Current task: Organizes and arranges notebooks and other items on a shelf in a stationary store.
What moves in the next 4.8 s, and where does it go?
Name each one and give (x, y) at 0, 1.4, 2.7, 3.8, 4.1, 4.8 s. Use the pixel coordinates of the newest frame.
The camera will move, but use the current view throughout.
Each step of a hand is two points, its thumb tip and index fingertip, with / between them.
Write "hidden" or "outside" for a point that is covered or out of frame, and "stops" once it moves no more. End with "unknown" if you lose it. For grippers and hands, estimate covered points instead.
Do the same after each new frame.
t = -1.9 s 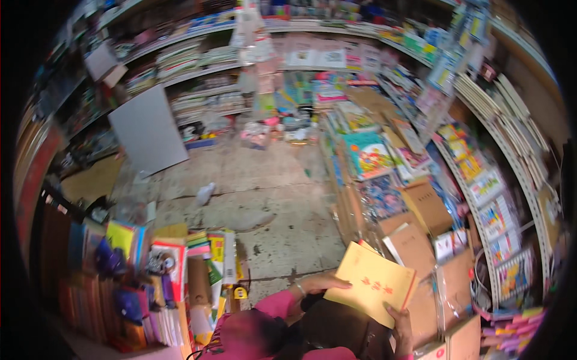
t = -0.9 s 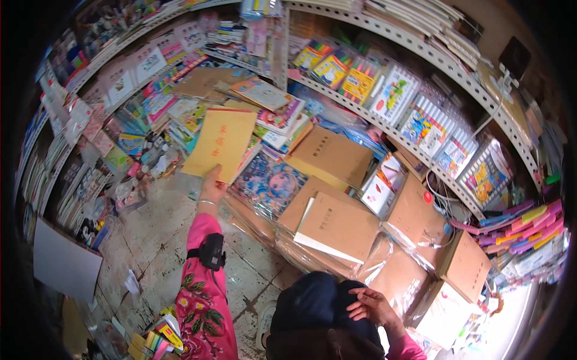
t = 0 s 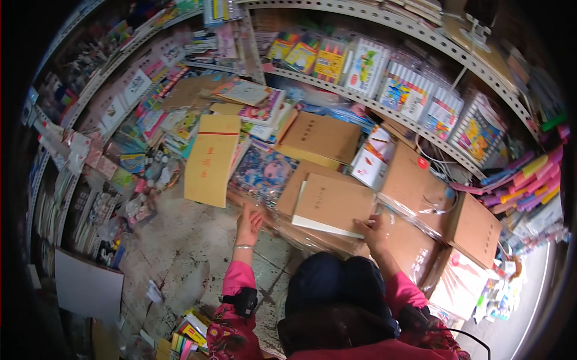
yellow notepads with red lettering: (211, 160) (216, 152) (220, 149) stops
brown notebooks with white page edges: (334, 205) (336, 206) (358, 276) (404, 272) (368, 285) (367, 283)
left hand: (246, 202)/(252, 206) (226, 163)/(228, 160) (324, 277)/(324, 261) (320, 281)/(322, 268) (334, 287)/(336, 269) (331, 283)/(333, 272)
right hand: (357, 219)/(367, 217) (355, 223)/(367, 218) (385, 277)/(384, 268) (419, 274)/(410, 265) (386, 285)/(380, 280) (386, 286)/(378, 280)

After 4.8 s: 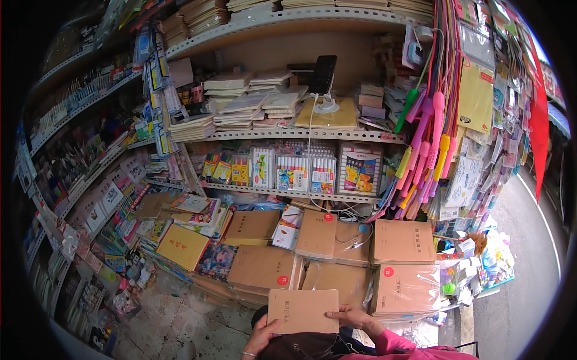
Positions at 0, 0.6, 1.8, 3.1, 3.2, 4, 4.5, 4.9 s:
brown notebooks with white page edges: (303, 311) (324, 316) (283, 216) (269, 220) stops
large wrapped pack of brown notebooks: (261, 267) (261, 267) (264, 270) (256, 304) (265, 301) (340, 283) (315, 274) (315, 274)
left hand: (278, 321)/(280, 314) (267, 315)/(278, 316) (240, 274)/(233, 273) (213, 320)/(209, 313) (219, 318)/(216, 310) (307, 300)/(298, 293) (270, 295)/(274, 291) (269, 290)/(275, 287)
right hand: (329, 313)/(323, 312) (346, 318)/(340, 319) (299, 219)/(299, 223) (291, 306)/(296, 300) (305, 312)/(306, 303) (344, 297)/(351, 281) (323, 242)/(329, 245) (323, 236)/(326, 239)

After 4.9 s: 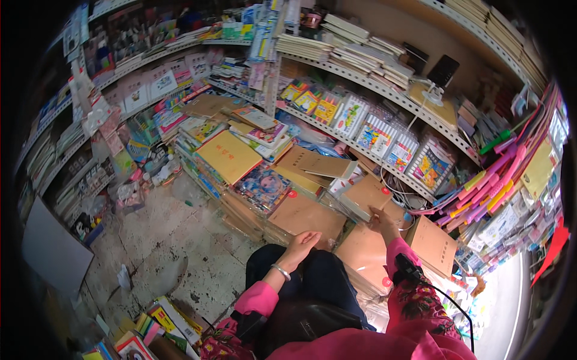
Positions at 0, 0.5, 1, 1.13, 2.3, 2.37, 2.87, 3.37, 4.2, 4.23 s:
brown notebooks with white page edges: (329, 167) (329, 167) (331, 168) (330, 169) (308, 166) (307, 168) (267, 187) (266, 185) stops
small wrapped notebook pack with red sticker: (366, 197) (301, 233) (275, 222) (280, 219) (273, 208) (272, 200) (257, 201) (255, 198) stops
left hand: (318, 234)/(320, 234) (286, 230)/(292, 226) (276, 231)/(270, 222) (279, 231)/(274, 223) (269, 210)/(272, 209) (267, 202)/(270, 201) (252, 192)/(259, 193) (262, 197)/(252, 198) (285, 200)/(289, 201) (285, 198)/(290, 198)
right hand: (371, 206)/(372, 210) (340, 233)/(341, 230) (349, 173)/(353, 178) (345, 170)/(349, 172) (329, 179)/(327, 173) (327, 184)/(324, 178) (282, 200)/(281, 206) (335, 207)/(345, 191) (348, 191)/(355, 182) (348, 190)/(355, 182)

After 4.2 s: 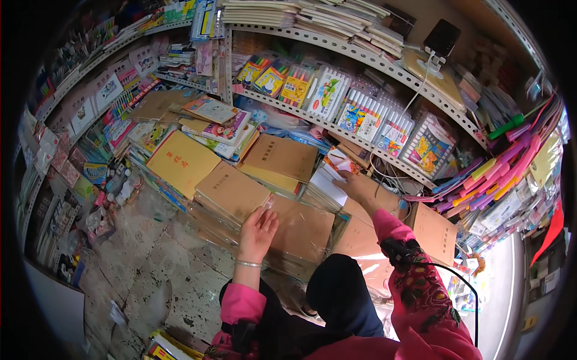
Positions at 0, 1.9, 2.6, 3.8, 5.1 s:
white illustrated booklets: (334, 176) (281, 204) (308, 225) (281, 255) hidden
left hand: (258, 211)/(264, 209) (252, 211)/(273, 202) (292, 227)/(281, 206) (239, 209)/(270, 199) (205, 256)/(217, 247)
right hand: (332, 183)/(339, 171) (327, 215)/(320, 206) (326, 234)/(326, 222) (293, 283)/(287, 269) unknown

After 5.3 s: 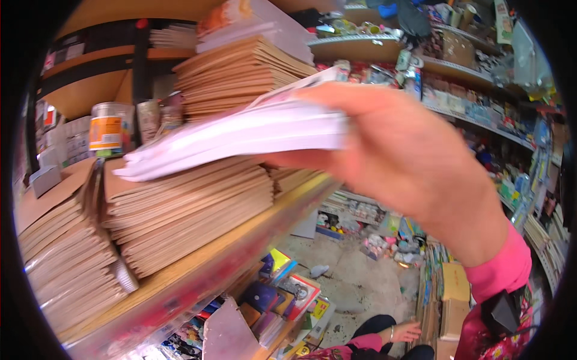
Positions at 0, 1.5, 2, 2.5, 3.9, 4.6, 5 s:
small wrapped notebook pack with red sticker: (490, 356) (490, 356) outside (489, 358) outside stops
left hand: (417, 323)/(419, 329) (475, 337)/(476, 342) outside/(475, 359) (483, 354)/(479, 352) outside/(474, 358) (480, 339)/(474, 350) (480, 341)/(478, 343)
right hand: (378, 71)/(324, 78) outside unknown

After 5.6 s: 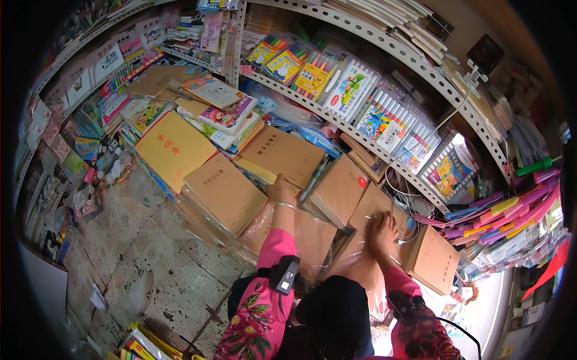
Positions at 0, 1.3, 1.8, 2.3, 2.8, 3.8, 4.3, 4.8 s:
left hand: (279, 172)/(275, 176) (261, 153)/(279, 154) (283, 166)/(280, 170) (295, 173)/(274, 187) (287, 182)/(264, 188) (282, 167)/(274, 173) (296, 179)/(279, 186) (285, 156)/(267, 148)

